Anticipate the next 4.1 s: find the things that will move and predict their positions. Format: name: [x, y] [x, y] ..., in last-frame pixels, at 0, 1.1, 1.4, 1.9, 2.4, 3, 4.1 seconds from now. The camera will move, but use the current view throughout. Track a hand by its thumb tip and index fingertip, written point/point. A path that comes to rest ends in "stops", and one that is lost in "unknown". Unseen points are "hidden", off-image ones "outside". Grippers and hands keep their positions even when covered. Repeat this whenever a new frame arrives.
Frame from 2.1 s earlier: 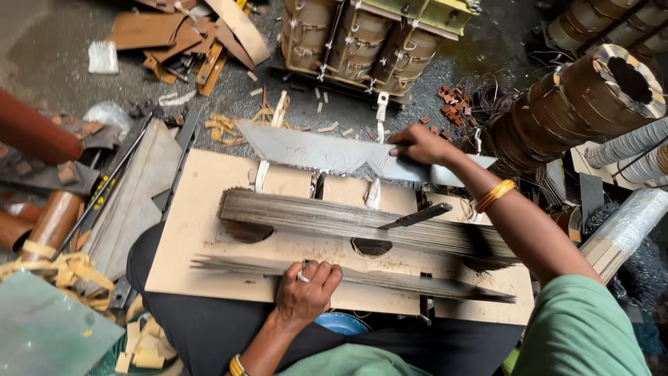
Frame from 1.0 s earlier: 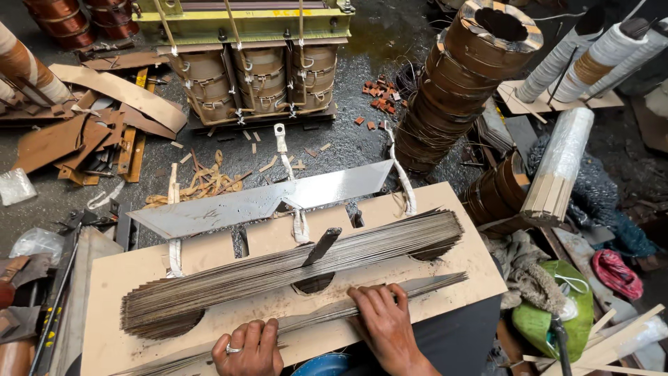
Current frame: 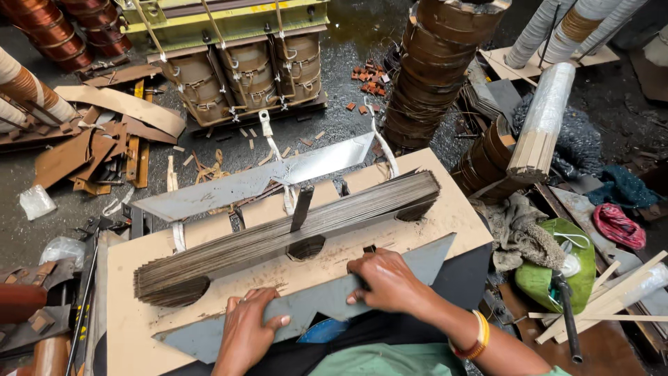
small stack of notched steel laminations: [313, 301] [304, 302] [321, 347] [326, 339] [319, 336] [311, 281] [305, 286]
left hand: [288, 319]/[277, 292] [292, 349]/[283, 291] outside/[297, 334] outside/[306, 330] outside/[306, 328] [300, 324]/[294, 266] [309, 337]/[293, 276]
right hand: [348, 303]/[358, 277] [370, 319]/[340, 269] outside/[370, 320] outside/[375, 316] [407, 369]/[371, 306] [378, 298]/[355, 247] [354, 315]/[349, 258]

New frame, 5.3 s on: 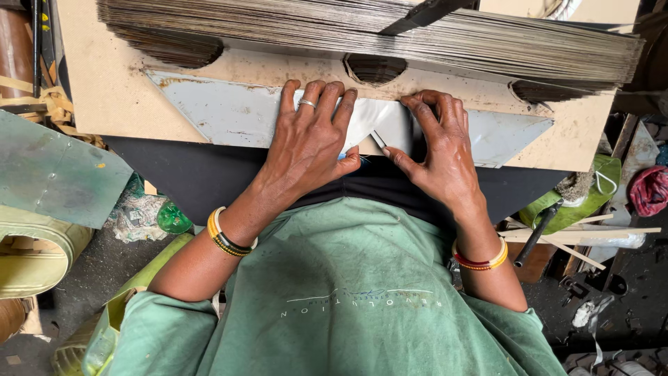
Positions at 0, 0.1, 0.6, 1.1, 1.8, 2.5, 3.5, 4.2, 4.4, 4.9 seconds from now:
small stack of notched steel laminations: [365, 118] [369, 118] [376, 127] [372, 124] stops
thin grey steel lamination sheet: hidden hidden hidden [365, 129] [389, 90] [394, 95] [372, 70] [364, 74] [361, 72] [366, 68]
left hand: [353, 149]/[347, 92] [355, 149]/[348, 91] [356, 152]/[368, 94] [341, 130]/[361, 116] [353, 86]/[396, 51] [358, 94]/[396, 74] [360, 53]/[364, 52] [338, 59]/[351, 58] [339, 59]/[348, 58] [341, 52]/[350, 54]
right hand: [387, 154]/[406, 101] [386, 153]/[404, 102] [393, 157]/[422, 109] [439, 142]/[430, 109] [657, 72]/[654, 74] [656, 79]/[639, 90] [619, 85]/[625, 79] [595, 83]/[594, 98] [599, 84]/[597, 94] [608, 80]/[599, 101]

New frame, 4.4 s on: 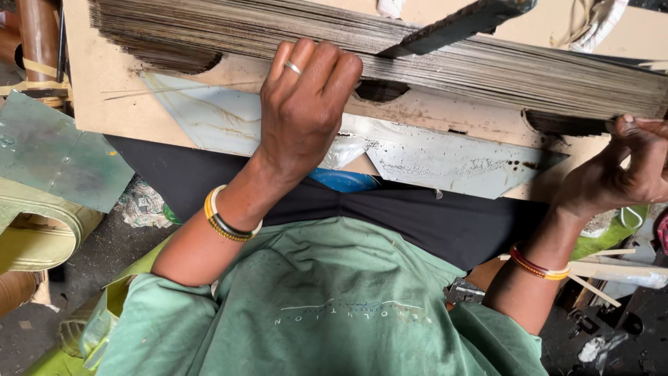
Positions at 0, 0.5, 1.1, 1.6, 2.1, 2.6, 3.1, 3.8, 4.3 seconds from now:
thin grey steel lamination sheet: [365, 84] [371, 80] [380, 86] [396, 76] [387, 76] [383, 71] [382, 79] [384, 80] [379, 77]
left hand: [337, 72]/[345, 72] [341, 64]/[349, 67] [361, 83]/[360, 90] [368, 59]/[369, 71] [366, 67]/[371, 69] [262, 43]/[253, 41] [248, 50]/[244, 66] [232, 60]/[228, 65] [244, 77]/[244, 85]
right hand: [623, 116]/[619, 127] [632, 113]/[620, 134] outside/[665, 120] outside [667, 133]/[661, 123] [612, 106]/[610, 106] [612, 118]/[606, 145] [585, 110]/[587, 137] [517, 105]/[537, 128]

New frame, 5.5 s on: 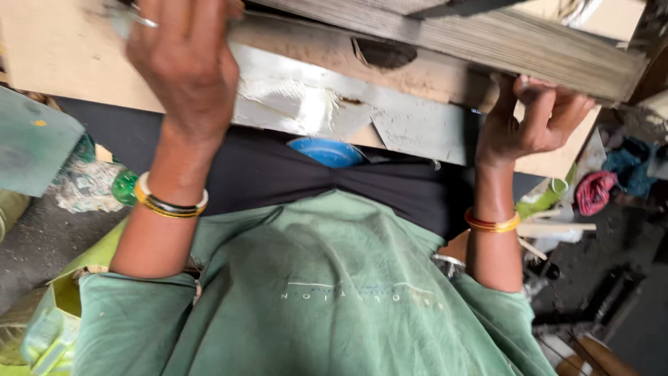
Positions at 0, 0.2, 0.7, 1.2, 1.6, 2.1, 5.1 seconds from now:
small stack of notched steel laminations: [365, 108] [365, 108] [364, 104] [366, 107] [368, 107] [369, 107] [391, 115]
right hand: [519, 68]/[521, 95] [525, 64]/[523, 84] [380, 139]/[411, 89] [385, 141]/[408, 89] [385, 143]/[411, 92] [384, 138]/[409, 95] [463, 63]/[474, 57]

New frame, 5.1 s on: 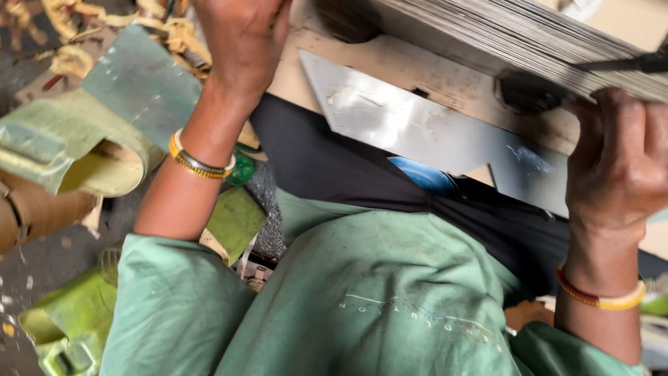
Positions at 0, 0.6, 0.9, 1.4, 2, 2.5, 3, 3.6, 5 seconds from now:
thin grey steel lamination sheet: [522, 71] [546, 85] [553, 90] [544, 81] [542, 85] [522, 97] [526, 96] [528, 94] hidden
left hand: [283, 9]/[282, 7] [475, 83]/[507, 34] [539, 69]/[544, 73] [393, 15]/[389, 8] [383, 18]/[387, 25] [387, 31]/[386, 41] [388, 34]/[389, 46] [402, 35]/[402, 28] [460, 180]/[481, 122]
right hand: [573, 119]/[586, 115] [603, 111]/[630, 117] [606, 105]/[619, 125] [660, 129]/outside outside/[667, 163] [646, 154]/[641, 172] [655, 154]/[643, 177] [658, 152]/[655, 166] [489, 190]/[536, 147]

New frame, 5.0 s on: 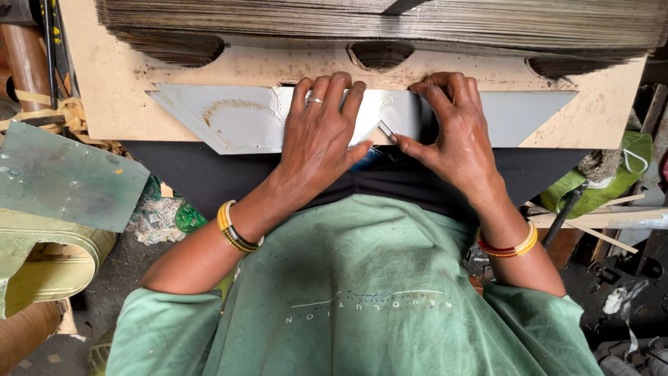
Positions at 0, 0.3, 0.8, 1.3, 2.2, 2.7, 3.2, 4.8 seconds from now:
small stack of notched steel laminations: [376, 110] [377, 109] [377, 108] [378, 105] [416, 110] [435, 106] stops
thin grey steel lamination sheet: hidden hidden hidden hidden [375, 133] [392, 100] [408, 89] [428, 73]
left hand: [367, 145]/[356, 86] [365, 137]/[356, 90] [363, 135]/[353, 87] [371, 132]/[359, 82] [344, 128]/[350, 121] [367, 102]/[375, 90] [392, 87]/[394, 72] [399, 69]/[417, 49]
right hand: [396, 143]/[414, 89] [397, 141]/[413, 89] [396, 138]/[416, 93] [402, 133]/[413, 84] [412, 126]/[416, 108] [647, 98]/[631, 101] [650, 93]/outside unknown

